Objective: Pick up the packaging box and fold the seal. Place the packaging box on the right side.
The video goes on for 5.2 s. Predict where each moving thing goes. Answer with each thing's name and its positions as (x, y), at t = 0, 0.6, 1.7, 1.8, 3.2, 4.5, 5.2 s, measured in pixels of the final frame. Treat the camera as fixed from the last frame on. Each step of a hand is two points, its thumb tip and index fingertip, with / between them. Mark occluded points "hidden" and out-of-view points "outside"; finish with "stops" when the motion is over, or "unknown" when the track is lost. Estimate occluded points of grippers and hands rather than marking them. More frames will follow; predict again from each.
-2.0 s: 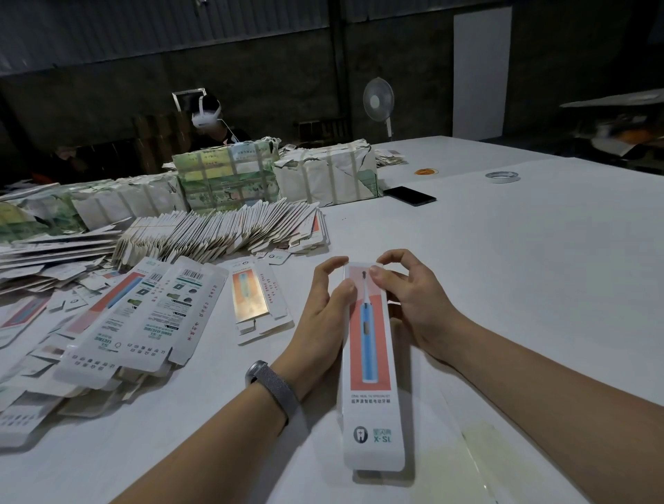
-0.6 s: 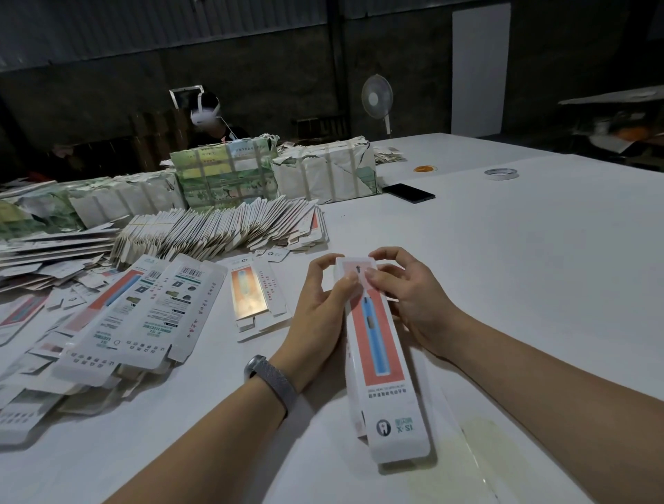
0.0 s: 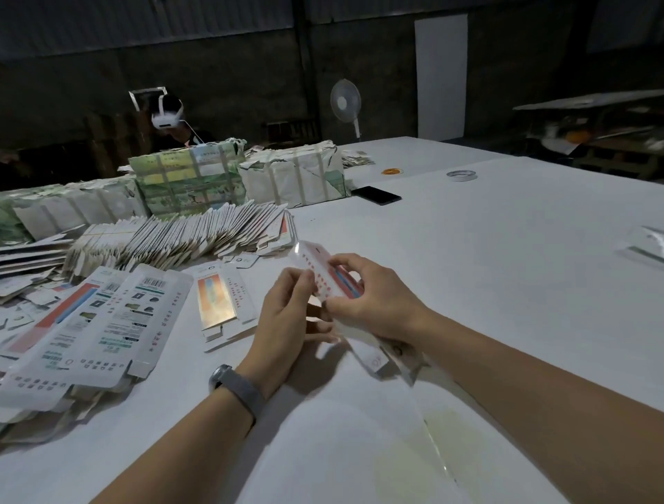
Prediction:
white and pink toothbrush box: (342, 301) outside outside hidden hidden hidden hidden
white and pink toothbrush box: (223, 301) (223, 301) (223, 301) (223, 301) (349, 299) (324, 321) (329, 325)
left hand: (315, 272)/(322, 288) (332, 301)/(336, 317) (342, 297)/(343, 310) (337, 301)/(336, 302) (332, 282)/(327, 271) (303, 270)/(345, 275) (316, 276)/(327, 262)
right hand: (320, 300)/(325, 256) (637, 250)/(642, 226) (351, 301)/(341, 293) (353, 305)/(342, 300) (363, 270)/(350, 257) (325, 292)/(349, 245) (346, 273)/(328, 256)

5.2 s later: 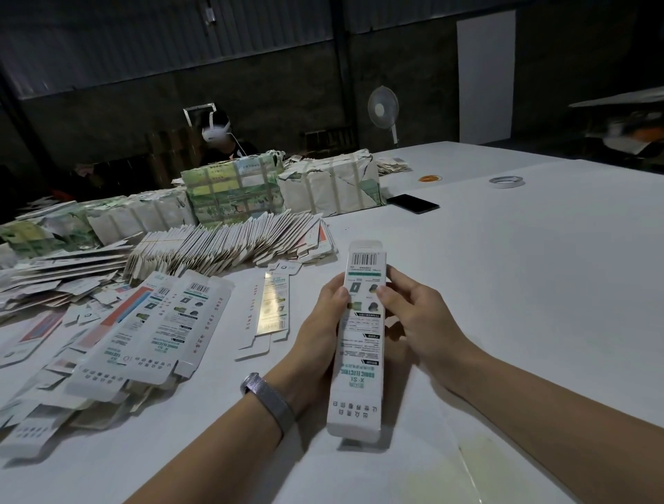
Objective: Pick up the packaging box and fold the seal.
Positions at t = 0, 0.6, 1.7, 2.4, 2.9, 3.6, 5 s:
white and pink toothbrush box: (360, 338) (384, 346) (387, 358) (384, 365) (379, 365) (381, 368) (385, 379)
left hand: (347, 289)/(359, 274) (364, 294)/(357, 273) (361, 302)/(363, 275) (366, 302)/(373, 277) (365, 302)/(372, 279) (360, 303)/(367, 282) (373, 310)/(378, 287)
right hand: (377, 287)/(360, 269) (381, 292)/(365, 268) (379, 291)/(366, 269) (385, 284)/(381, 282) (382, 288)/(383, 280) (383, 290)/(379, 269) (387, 275)/(378, 288)

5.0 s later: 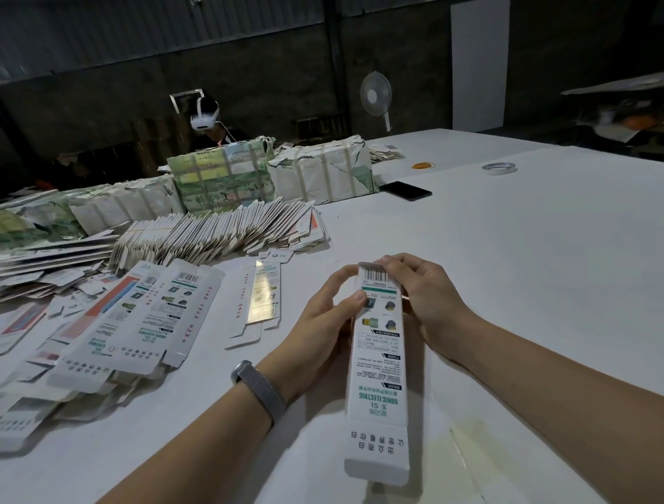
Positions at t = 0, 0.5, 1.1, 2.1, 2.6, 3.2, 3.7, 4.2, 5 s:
white and pink toothbrush box: (378, 364) (374, 373) (356, 371) (362, 376) (366, 377) (372, 367) (379, 363) (390, 353) (591, 258)
left hand: (365, 295)/(370, 272) (373, 300)/(375, 274) (360, 296)/(376, 275) (370, 303)/(375, 271) (371, 307)/(373, 270) (363, 297)/(357, 268) (359, 296)/(354, 270) (359, 292)/(353, 269) (354, 286)/(342, 265)
right hand: (379, 260)/(370, 274) (375, 274)/(381, 283) (375, 279)/(368, 281) (380, 272)/(373, 275) (381, 275)/(375, 278) (378, 269)/(381, 258) (375, 271)/(381, 270) (376, 268)/(380, 258) (556, 256)/(553, 216)

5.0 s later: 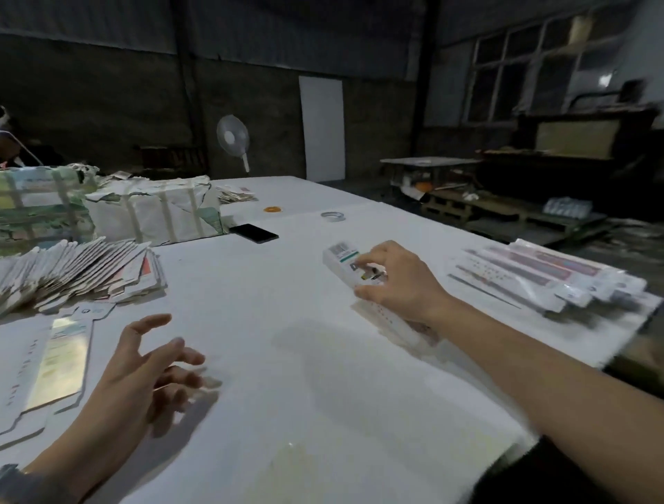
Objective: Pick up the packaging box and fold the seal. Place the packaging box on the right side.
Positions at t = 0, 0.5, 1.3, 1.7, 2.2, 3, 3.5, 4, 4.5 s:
white and pink toothbrush box: (376, 289) (505, 288) hidden hidden hidden hidden hidden hidden hidden
white and pink toothbrush box: (44, 369) (44, 369) (44, 369) (64, 358) (126, 303) (193, 349) (204, 343) (192, 344) (193, 355)
left hand: (179, 336)/(168, 315) (185, 350)/(196, 339) (144, 349)/(146, 329) (89, 370)/(71, 332) (84, 327)/(103, 305) (192, 336)/(183, 312) (183, 335)/(178, 307) (189, 328)/(143, 294) (198, 336)/(170, 310)
right hand: (355, 289)/(353, 258) (489, 292)/(486, 281) (184, 352)/(173, 355) (187, 349)/(175, 354) (178, 329)/(177, 326) (203, 297)/(181, 296) (232, 284)/(193, 297) (228, 286)/(185, 296) (216, 292)/(179, 302)

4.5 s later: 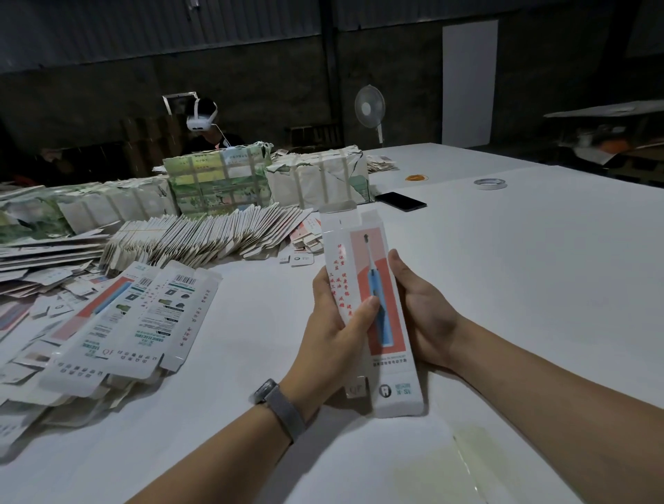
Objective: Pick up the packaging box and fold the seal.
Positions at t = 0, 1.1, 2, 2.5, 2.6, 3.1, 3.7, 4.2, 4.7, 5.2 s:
white and pink toothbrush box: (371, 312) (371, 323) (357, 357) (364, 362) (365, 367) (368, 365) (368, 371) (368, 376) stops
left hand: (374, 294)/(350, 267) (368, 297)/(368, 275) (343, 276)/(344, 266) (351, 284)/(353, 271) (356, 287)/(357, 275) (358, 287)/(348, 272) (357, 288)/(356, 278) (368, 294)/(364, 279) (369, 296)/(368, 281) (372, 300)/(369, 281)
right hand: (392, 255)/(355, 261) (378, 257)/(360, 261) (356, 278)/(357, 264) (364, 274)/(356, 276) (365, 275)/(357, 279) (368, 275)/(371, 268) (367, 281)/(357, 276) (371, 271)/(364, 282) (374, 279)/(363, 284) (377, 277)/(365, 285)

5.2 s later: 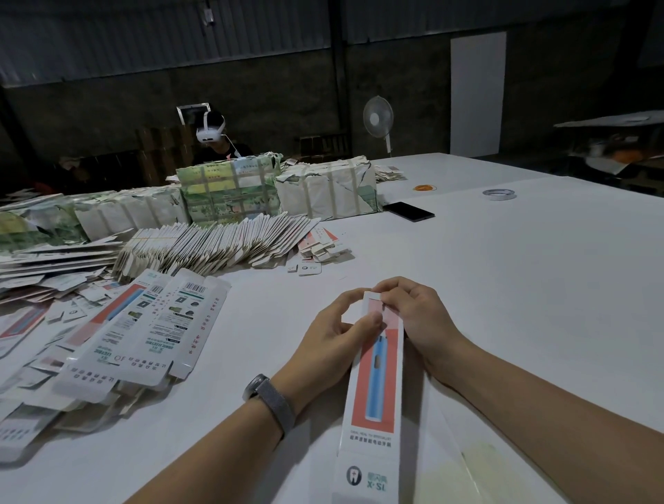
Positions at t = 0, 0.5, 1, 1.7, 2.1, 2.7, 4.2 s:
white and pink toothbrush box: (375, 393) (373, 396) (372, 401) (367, 401) (376, 387) (376, 383) outside
left hand: (380, 312)/(376, 293) (390, 320)/(377, 283) (396, 322)/(381, 282) (385, 322)/(376, 299) (369, 307)/(354, 289) (368, 305)/(355, 287) (343, 299)/(351, 296)
right hand: (384, 288)/(372, 296) (387, 290)/(376, 296) (387, 291)/(392, 306) (391, 292)/(383, 307) (378, 292)/(381, 289) (378, 288)/(380, 292) outside

